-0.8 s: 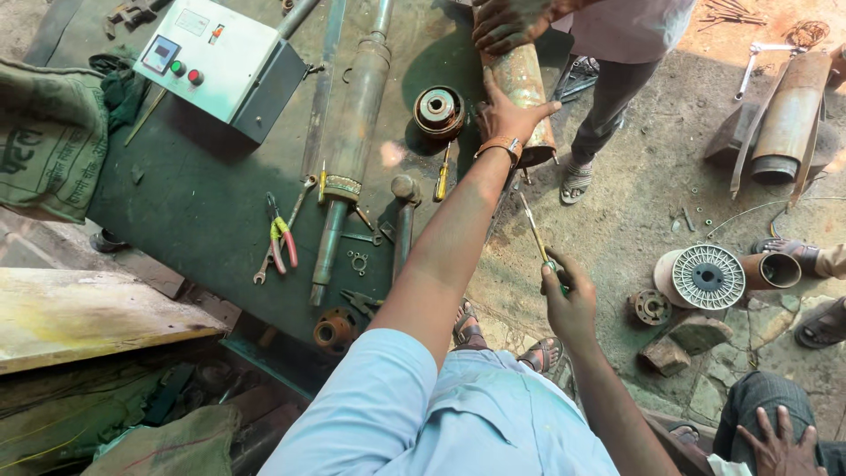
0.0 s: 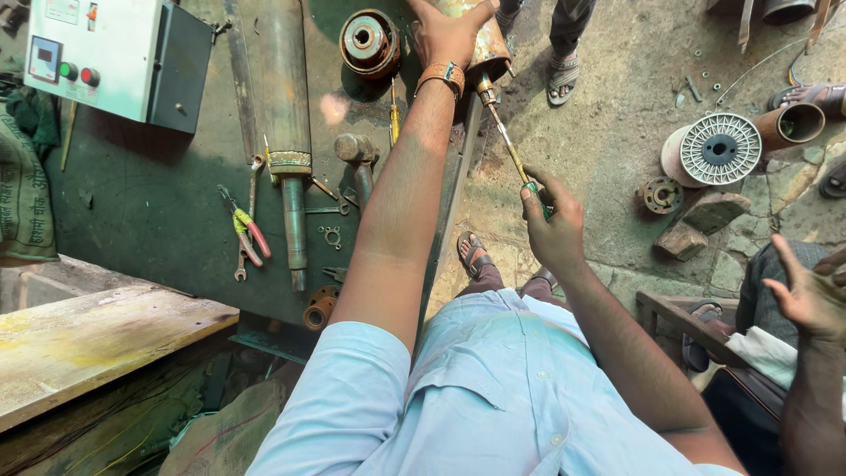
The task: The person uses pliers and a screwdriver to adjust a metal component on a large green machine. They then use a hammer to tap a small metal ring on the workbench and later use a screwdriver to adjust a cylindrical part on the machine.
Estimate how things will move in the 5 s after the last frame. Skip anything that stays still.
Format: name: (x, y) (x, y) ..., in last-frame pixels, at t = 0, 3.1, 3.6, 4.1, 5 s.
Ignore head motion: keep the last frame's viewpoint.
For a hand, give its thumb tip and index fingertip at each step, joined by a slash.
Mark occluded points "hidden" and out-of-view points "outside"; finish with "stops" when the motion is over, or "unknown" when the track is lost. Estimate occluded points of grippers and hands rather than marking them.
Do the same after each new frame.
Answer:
green-handled screwdriver: (521, 169) (526, 150) (517, 148) (520, 153) (559, 183)
left hand: (496, 5)/outside outside outside unknown
right hand: (523, 193)/(526, 168) (528, 171)/(529, 147) (520, 170)/(521, 147) (525, 172)/(522, 150) (568, 203)/(566, 184)

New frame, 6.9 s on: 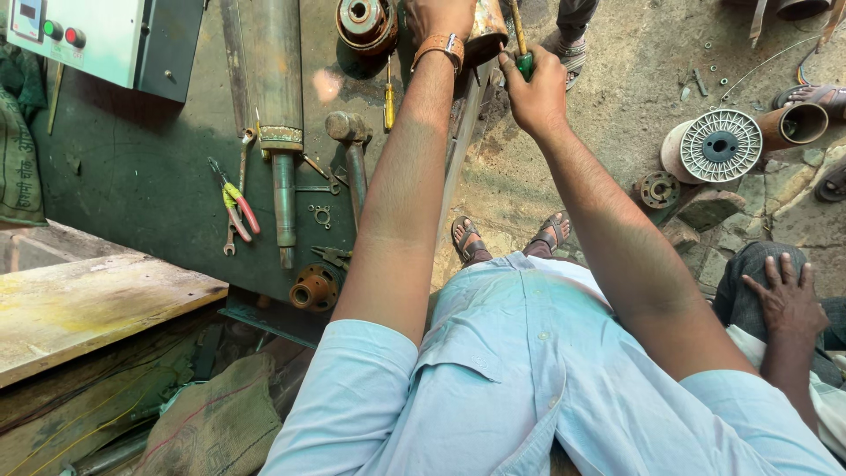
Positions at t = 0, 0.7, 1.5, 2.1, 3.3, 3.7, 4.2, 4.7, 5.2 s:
green-handled screwdriver: (521, 42) (506, 84) (505, 86) (515, 59) (516, 79) (508, 86) (504, 85) (532, 74) (529, 71)
right hand: (499, 51)/(509, 63) (470, 77)/(474, 86) (477, 71)/(476, 81) (486, 42)/(490, 60) (528, 118)/(526, 70) (513, 129)/(516, 78) (513, 128)/(509, 72) (529, 117)/(531, 74) (522, 107)/(524, 70)

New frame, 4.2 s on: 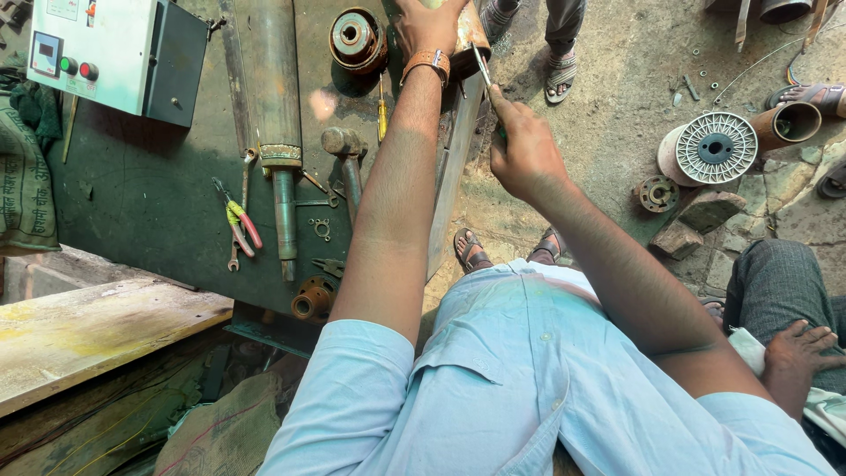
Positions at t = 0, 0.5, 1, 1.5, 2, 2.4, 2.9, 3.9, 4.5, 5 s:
green-handled screwdriver: (492, 95) (518, 83) (515, 81) (503, 103) (520, 92) (503, 97) (519, 91) (492, 110) (510, 94) (498, 106)
right hand: (503, 136)/(496, 83) (517, 124)/(517, 84) (510, 116)/(510, 81) (512, 118)/(515, 82) (513, 118)/(518, 80) (506, 121)/(506, 86) (510, 118)/(509, 83) (501, 139)/(497, 99) (508, 123)/(508, 82) (508, 119)/(510, 81)

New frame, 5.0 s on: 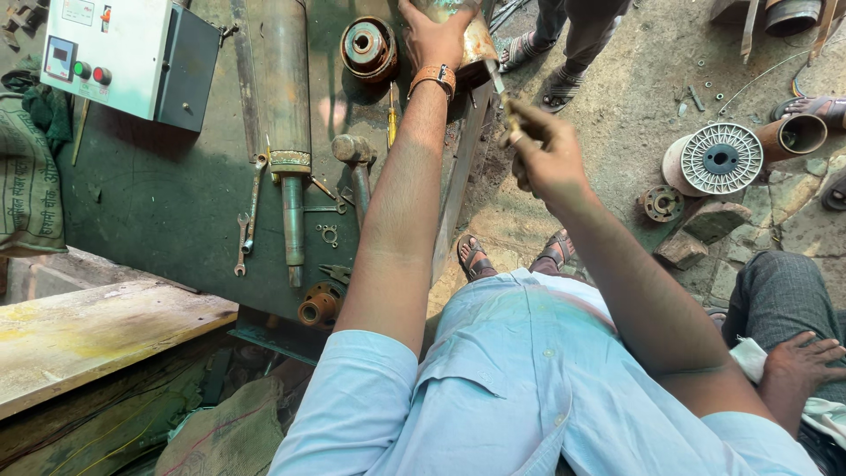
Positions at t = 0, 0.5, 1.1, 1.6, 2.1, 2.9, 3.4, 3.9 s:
green-handled screwdriver: (509, 116) (529, 96) (526, 100) (507, 119) (525, 103) (519, 110) (519, 105) (512, 114)
right hand: (519, 129)/(522, 92) (516, 130)/(519, 92) (516, 132)/(516, 92) (518, 131)/(517, 93) (519, 132)/(519, 93) (517, 133)/(516, 96) (522, 132)/(527, 88) (521, 153)/(517, 117)

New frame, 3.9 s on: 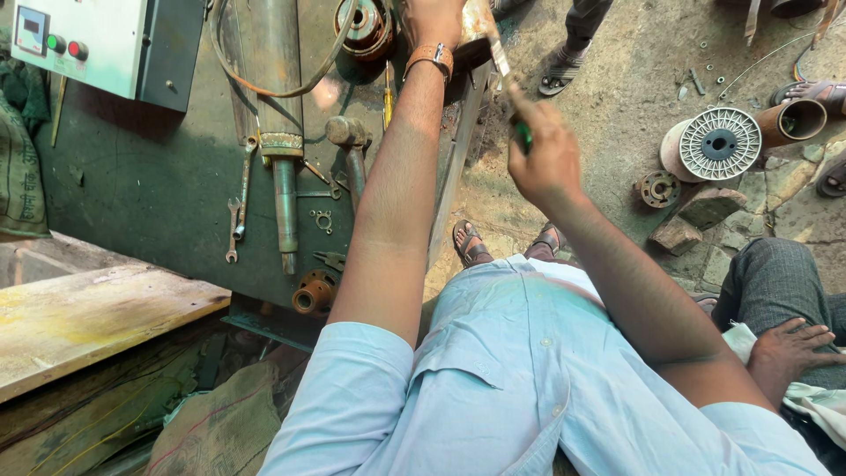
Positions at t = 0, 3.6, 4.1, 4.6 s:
green-handled screwdriver: (512, 95) (561, 24) (553, 32) (554, 35)
right hand: (520, 136)/(517, 98) (567, 23)/outside (563, 32)/(609, 1) (567, 34)/(615, 3)

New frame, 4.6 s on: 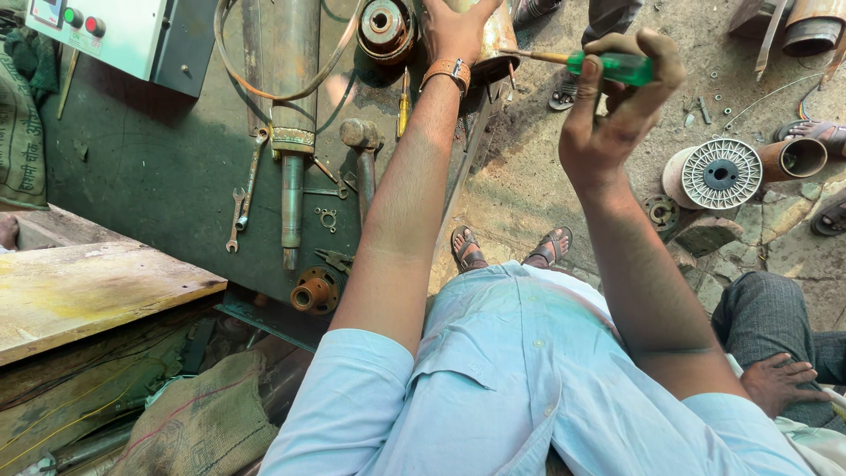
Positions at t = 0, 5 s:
right hand: (588, 62)/(638, 39) (617, 66)/(656, 55)

